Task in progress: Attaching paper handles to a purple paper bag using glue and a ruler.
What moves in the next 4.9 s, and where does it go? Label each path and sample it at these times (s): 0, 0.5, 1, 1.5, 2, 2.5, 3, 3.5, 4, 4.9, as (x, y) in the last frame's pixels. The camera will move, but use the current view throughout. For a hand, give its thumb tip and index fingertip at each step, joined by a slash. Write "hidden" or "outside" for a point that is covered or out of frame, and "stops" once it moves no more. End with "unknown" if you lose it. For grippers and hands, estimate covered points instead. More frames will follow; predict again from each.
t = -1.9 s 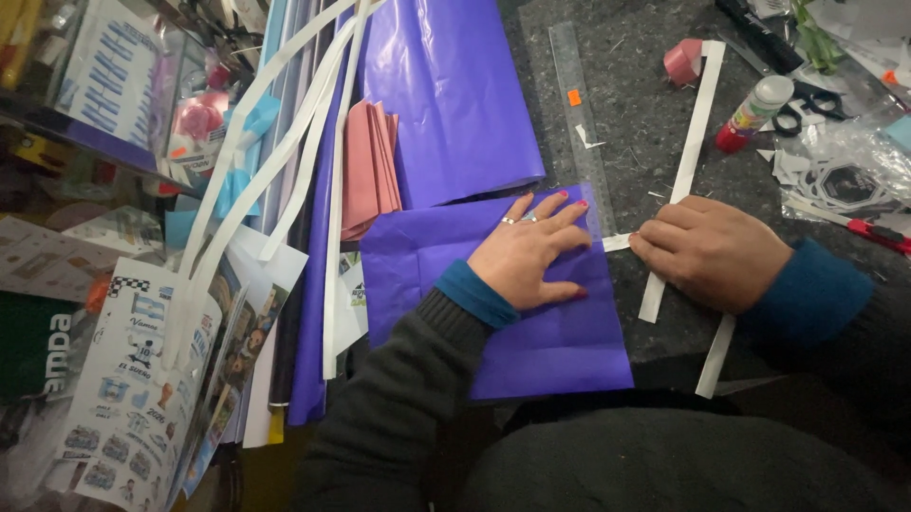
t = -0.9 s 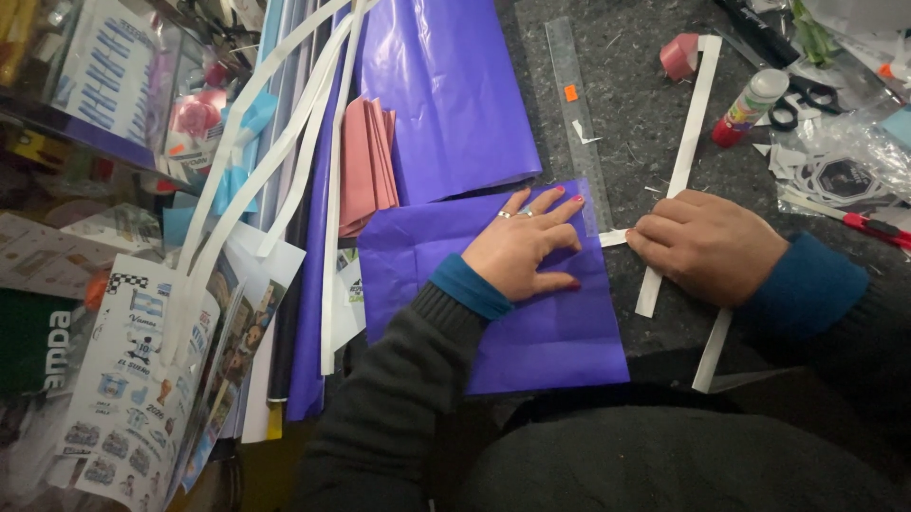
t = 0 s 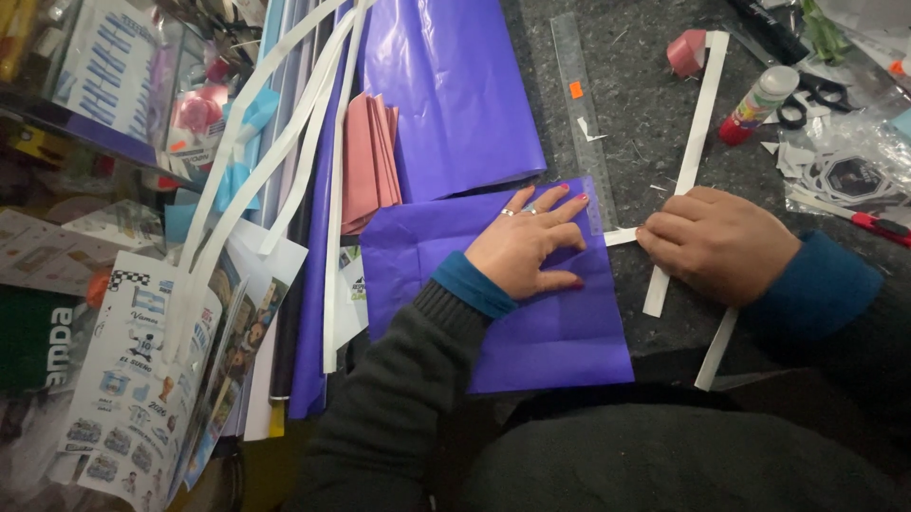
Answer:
bent white paper strip: (623, 236) (623, 235) (623, 235) (722, 217) (627, 239) (619, 238) (650, 228) (740, 220) (710, 218) (730, 217)
left hand: (577, 287)/(575, 250) (578, 287)/(576, 249) (576, 287)/(576, 248) (580, 286)/(576, 248) (581, 285)/(577, 250) (581, 271)/(577, 245) (581, 274)/(584, 241) (592, 309)/(586, 247) stops
right hand: (664, 258)/(636, 239) (665, 255)/(637, 238) (662, 257)/(636, 239) (731, 202)/(721, 179) (670, 269)/(637, 248) (659, 273)/(627, 247) (674, 248)/(649, 220) (732, 333)/(705, 310) (709, 309)/(694, 284) (720, 311)/(716, 304)

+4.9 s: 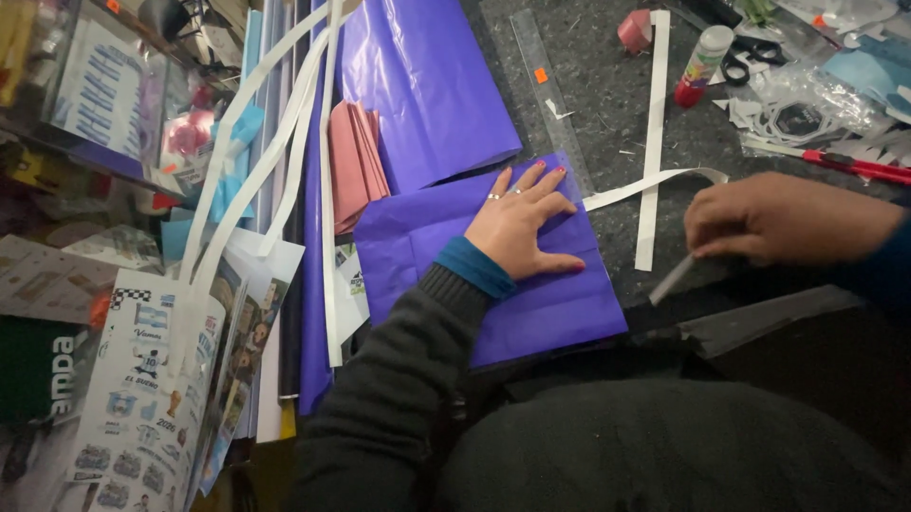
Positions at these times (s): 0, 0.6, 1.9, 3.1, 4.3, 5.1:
bent white paper strip: (700, 172) (632, 190) (705, 175) (613, 195) (675, 174) (626, 193)
glue bottle with colorful label: (705, 63) (705, 63) (711, 58) (633, 92) stops
red glue cap: (686, 94) (686, 94) (694, 91) (624, 120) stops
left hand: (580, 268)/(568, 212) (581, 273)/(570, 213) (579, 261)/(571, 208) (574, 259)/(568, 207) (556, 241)/(586, 211) (570, 231)/(576, 217)
right hand: (700, 259)/(697, 255) (647, 223)/(646, 208) (700, 85)/(715, 62) (625, 198)/(624, 187) (703, 187)/(703, 158) (649, 202)/(647, 185)

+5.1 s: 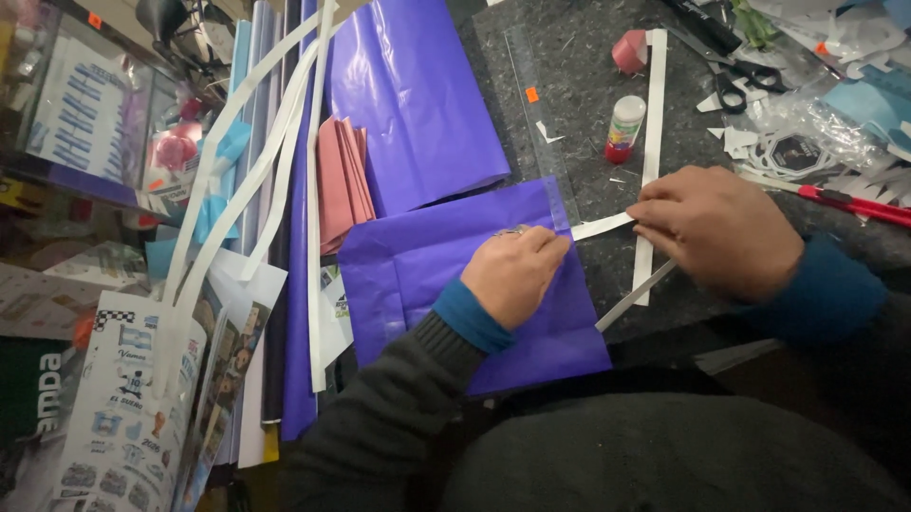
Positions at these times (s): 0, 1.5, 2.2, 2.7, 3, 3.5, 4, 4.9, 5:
bent white paper strip: (615, 220) (587, 229) (577, 231) (614, 304) (613, 301) (609, 298) (610, 300) (593, 234) (604, 231)
left hand: (557, 262)/(564, 249) (555, 270)/(574, 256) (546, 266)/(560, 249) (544, 264)/(555, 255) (543, 267)/(557, 249) (539, 280)/(555, 238) (534, 280)/(555, 242) (568, 314)/(530, 293) (576, 314)/(524, 284)
right hand: (638, 235)/(635, 217) (629, 242)/(602, 230) (604, 246)/(585, 232) (591, 251)/(560, 235) (598, 254)/(562, 231) (589, 256)/(549, 233) (604, 254)/(570, 233) (616, 248)/(609, 232) (642, 240)/(628, 226)

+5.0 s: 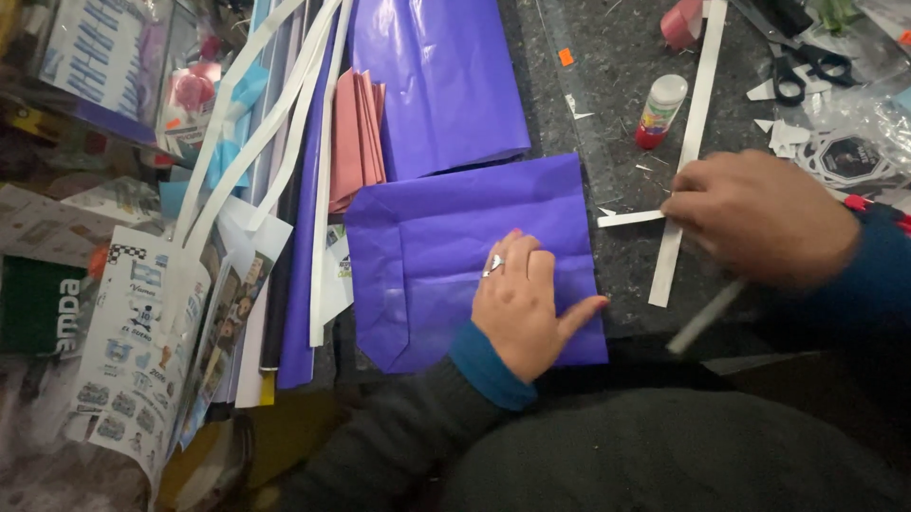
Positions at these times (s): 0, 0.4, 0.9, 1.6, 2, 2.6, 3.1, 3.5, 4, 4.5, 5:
bent white paper strip: (648, 216) (663, 212) (674, 183) (674, 183) (674, 183) (674, 183) (662, 180) (650, 183) (731, 292) stops
glue bottle with colorful label: (660, 108) (660, 108) (656, 106) (641, 117) (643, 142) (786, 35) (644, 122) (632, 131) (632, 132) (624, 133) (634, 134)
red glue cap: (648, 137) (648, 137) (644, 135) (621, 155) (600, 188) (631, 246) (661, 255) stops
left hand: (600, 300)/(548, 263) (602, 280)/(540, 252) (592, 268)/(541, 241) (601, 268)/(545, 249) (636, 240)/(593, 182) (634, 263)/(642, 266) (668, 278)/(638, 236) stops
right hand: (682, 229)/(668, 212) (704, 240)/(692, 214) (655, 156)/(674, 107) (638, 152)/(637, 134) (636, 191)/(621, 172) (765, 97)/(734, 79) (633, 155)/(633, 147) (622, 171)/(628, 162) (624, 172)/(631, 162) (614, 176)/(623, 159) (622, 179)/(632, 166)

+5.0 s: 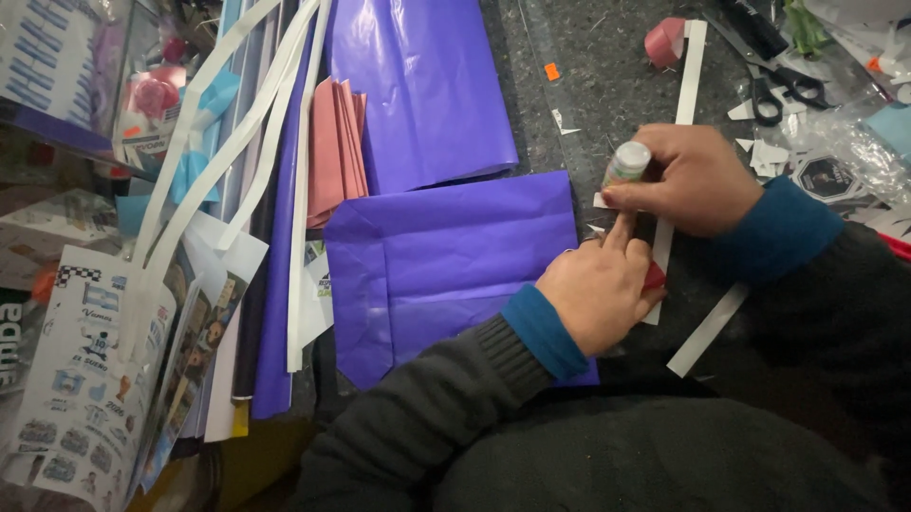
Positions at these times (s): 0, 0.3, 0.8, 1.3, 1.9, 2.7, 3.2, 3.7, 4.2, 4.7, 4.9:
bent white paper strip: (719, 314) (717, 315) (718, 316) (719, 317) (718, 317) (664, 204) (736, 207) stops
glue bottle with colorful label: (626, 165) (620, 167) (617, 171) (624, 172) (626, 172) (645, 151) (702, 164) (659, 180) (676, 93) (667, 97) (661, 110)
red glue cap: (653, 277) (652, 277) (654, 277) (657, 278) (654, 280) (652, 276) (599, 229) (590, 218) (611, 111) (620, 98) (628, 100)
left hand: (661, 295)/(629, 260) (662, 295)/(628, 260) (661, 296)/(631, 263) (665, 297)/(630, 264) (666, 299)/(632, 265) (661, 297)/(630, 260) (618, 251)/(591, 221) (620, 239)/(591, 203) (592, 215)/(543, 162) (593, 277)/(540, 249) (594, 276)/(539, 246)
right hand: (609, 199)/(619, 185) (604, 196)/(611, 180) (603, 201)/(607, 185) (605, 202)/(610, 184) (609, 203)/(613, 187) (629, 178)/(625, 163) (684, 207)/(670, 162) (636, 216)/(631, 192) (656, 104)/(671, 128) (656, 108)/(674, 91) (675, 121)/(715, 90)

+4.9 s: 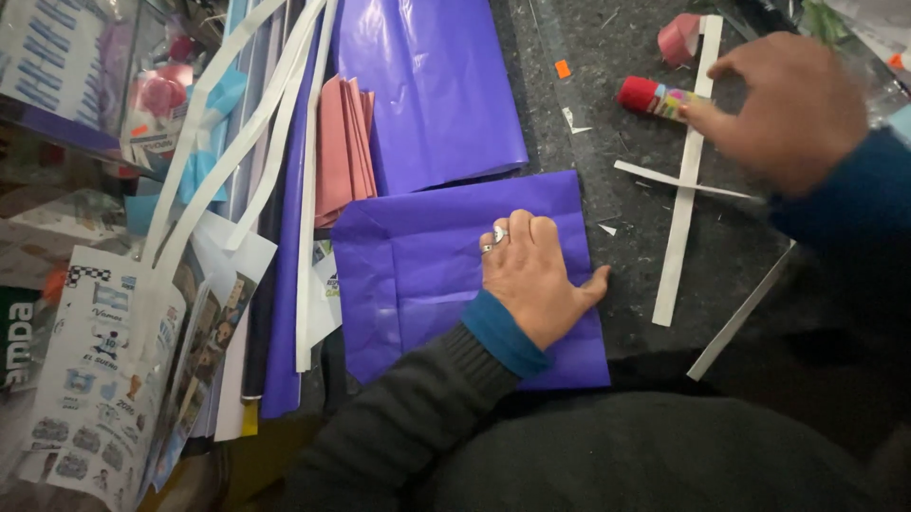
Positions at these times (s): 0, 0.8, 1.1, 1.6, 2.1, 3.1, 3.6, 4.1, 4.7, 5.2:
bent white paper strip: (747, 196) (672, 190) (676, 190) (677, 185) (689, 189) (699, 221) (673, 240) (667, 242) (651, 246) (649, 247)
glue bottle with colorful label: (672, 102) (698, 103) stops
red glue cap: (638, 92) (656, 90) stops
left hand: (603, 270)/(548, 241) (602, 332)/(606, 321) (614, 334)/(605, 323) (613, 318)/(603, 306) (603, 319)/(613, 306) (600, 328)/(620, 310) (599, 323)/(618, 303) (598, 321)/(620, 301) (601, 320)/(623, 295) (623, 337)/(585, 340)
right hand: (686, 114)/(727, 82) (684, 213)/(692, 197) (675, 225)/(688, 195) (701, 210)/(702, 186) (726, 187)/(714, 188) (727, 220)/(719, 206) (689, 239)/(686, 224) (679, 242)/(672, 230) (673, 242)/(655, 236) (668, 245)/(653, 236)

